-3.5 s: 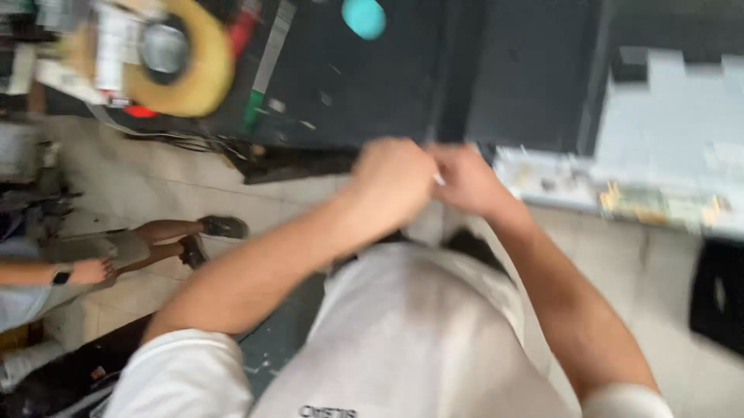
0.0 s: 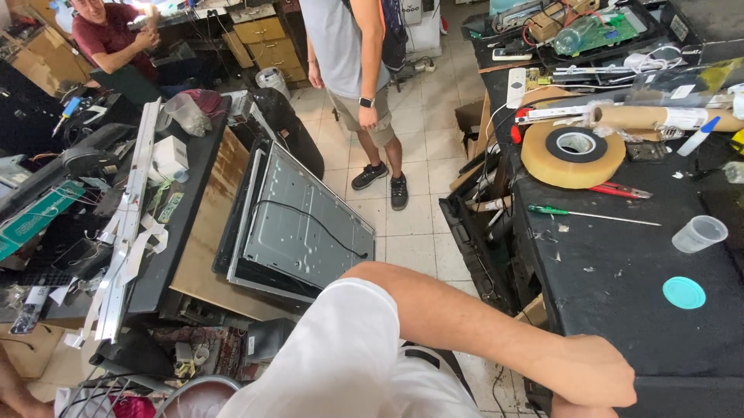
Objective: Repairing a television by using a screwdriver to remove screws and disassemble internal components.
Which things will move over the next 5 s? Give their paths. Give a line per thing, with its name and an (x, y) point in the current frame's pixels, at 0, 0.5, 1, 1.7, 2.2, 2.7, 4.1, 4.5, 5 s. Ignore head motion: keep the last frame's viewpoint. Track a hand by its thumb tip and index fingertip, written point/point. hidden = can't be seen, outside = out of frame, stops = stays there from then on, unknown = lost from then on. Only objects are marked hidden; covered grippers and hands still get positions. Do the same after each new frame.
blue and yellow screwdriver: hidden hidden hidden (574, 310) (662, 315) (603, 298) outside outside outside
left hand: (579, 378)/(588, 387) (589, 375)/(592, 386) (571, 387)/(571, 402) (596, 283)/(600, 297) (719, 334)/(720, 331) (641, 314)/(642, 316) outside outside outside

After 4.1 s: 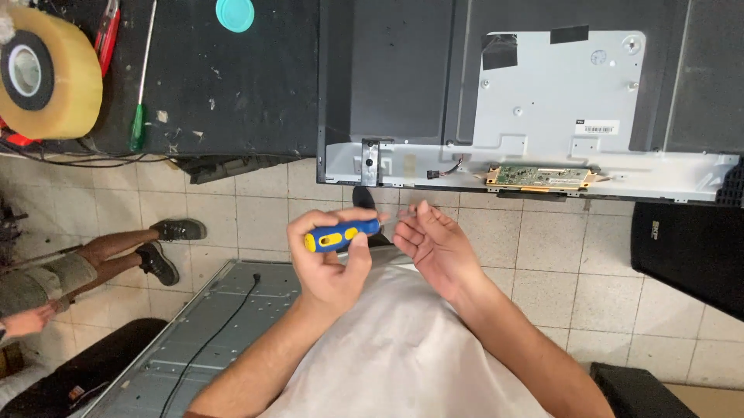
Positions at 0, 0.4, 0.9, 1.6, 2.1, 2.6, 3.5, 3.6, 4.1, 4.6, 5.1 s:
blue and yellow screwdriver: (353, 233) (345, 233) (340, 242) (384, 236) (438, 219) (481, 221) (486, 217) (487, 216) (499, 211) (522, 198) hidden
small screw: hidden (407, 222) (402, 224) (414, 214) (489, 205) (499, 197) (515, 183) (515, 183) hidden hidden hidden
left hand: (373, 234)/(337, 222) (362, 236)/(331, 227) (356, 244)/(326, 238) (396, 238)/(381, 228) (446, 226)/(434, 212) (488, 229)/(487, 215) (495, 234)/(492, 214) (497, 233)/(494, 213) (507, 220)/(507, 204) (506, 207)/(521, 194) (545, 189)/(517, 178)
right hand: (423, 206)/(410, 212) (418, 214)/(404, 216) (412, 218)/(399, 222) (420, 205)/(411, 209) (454, 210)/(445, 200) (469, 216)/(459, 203) (469, 204)/(469, 208) (469, 202)/(471, 208) (471, 206)/(472, 216) (511, 204)/(508, 191) (509, 201)/(523, 195)

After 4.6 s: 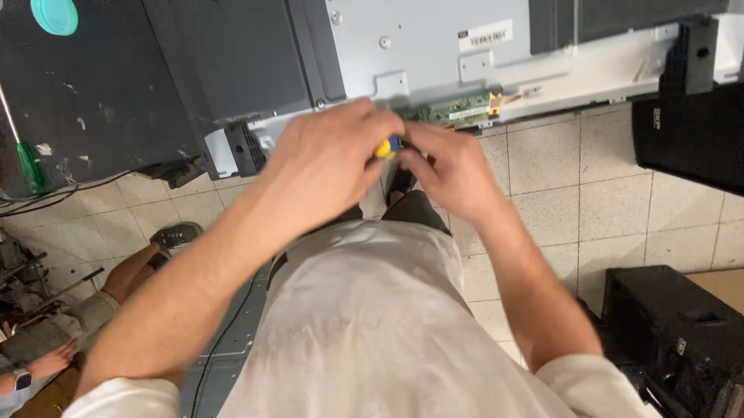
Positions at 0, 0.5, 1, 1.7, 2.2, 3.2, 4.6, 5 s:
left hand: (375, 161)/(386, 141) (411, 129)/(379, 123) (384, 138)/(381, 131) (376, 133)/(372, 144) (416, 120)/(382, 134) (389, 146)/(402, 152) (390, 148)/(396, 159) (391, 164)/(395, 164)
right hand: (403, 150)/(392, 136) (398, 147)/(409, 137) (411, 145)/(404, 145) (428, 142)/(417, 179) (412, 139)/(407, 145) (415, 149)/(437, 158) (419, 147)/(444, 157) (417, 146)/(446, 157)

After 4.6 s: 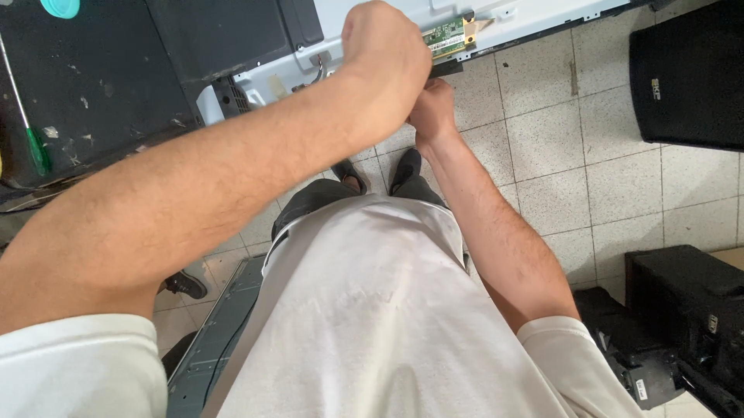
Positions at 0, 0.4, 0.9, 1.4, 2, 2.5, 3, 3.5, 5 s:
blue and yellow screwdriver: hidden hidden hidden (302, 86) outside outside (111, 5) (392, 94) (475, 1)
small screw: hidden hidden hidden hidden hidden (183, 50) (299, 78) (441, 112) (498, 46)
left hand: (364, 80)/(373, 95) (367, 97)/(373, 100) (380, 91)/(362, 97) (308, 93)/(291, 67) outside outside (102, 3)/outside (414, 112)/(397, 70) (480, 21)/outside
right hand: (400, 97)/(426, 102) (399, 97)/(428, 103) (400, 91)/(426, 101) (371, 113)/(379, 122) outside (191, 44)/(188, 13) (297, 83)/(308, 67) (439, 111)/(451, 95) (501, 51)/(498, 35)

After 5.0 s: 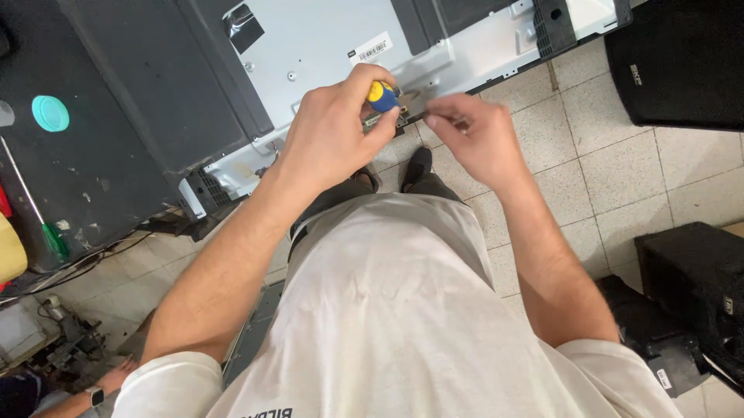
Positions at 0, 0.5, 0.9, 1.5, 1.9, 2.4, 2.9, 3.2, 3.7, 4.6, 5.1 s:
blue and yellow screwdriver: (385, 99) (365, 107) (356, 118) (364, 134) (369, 126) (394, 125) (397, 107) hidden hidden hidden hidden
small screw: (425, 114) (411, 125) (400, 133) hidden hidden hidden hidden hidden hidden hidden hidden
left hand: (393, 113)/(387, 86) (373, 116)/(365, 93) (362, 125)/(353, 102) (371, 144)/(366, 123) (374, 135)/(369, 115) (377, 136)/(405, 107) (419, 127)/(382, 111) (419, 122)/(373, 113) (379, 117)/(376, 120) (362, 142)/(384, 155) (392, 130)/(386, 148)
right hand: (428, 119)/(424, 105) (408, 138)/(413, 124) (400, 134)/(398, 132) (401, 144)/(408, 129) (414, 147)/(420, 142) (404, 132)/(393, 120) (407, 127)/(402, 108) (415, 126)/(417, 117) (407, 124)/(409, 125) (430, 132)/(404, 125) (417, 117)/(414, 124)

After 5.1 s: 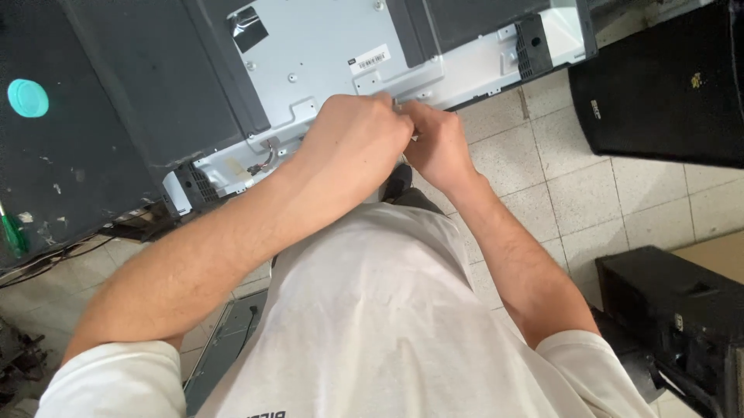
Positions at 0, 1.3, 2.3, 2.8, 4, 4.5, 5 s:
blue and yellow screwdriver: hidden (52, 137) (1, 141) (10, 139) (135, 219) (155, 237) (204, 233)
small screw: hidden hidden hidden hidden (272, 184) (180, 187) (214, 197)
left hand: (389, 134)/(381, 151) (74, 120)/(76, 123) outside/(14, 132) outside/(27, 128) (138, 216)/(108, 214) (179, 231)/(146, 233) (226, 226)/(199, 227)
right hand: (408, 128)/(405, 134) (200, 98)/(192, 74) (156, 60)/(163, 71) (162, 22)/(180, 21) (279, 175)/(274, 184) (299, 156)/(279, 190) (325, 176)/(315, 191)

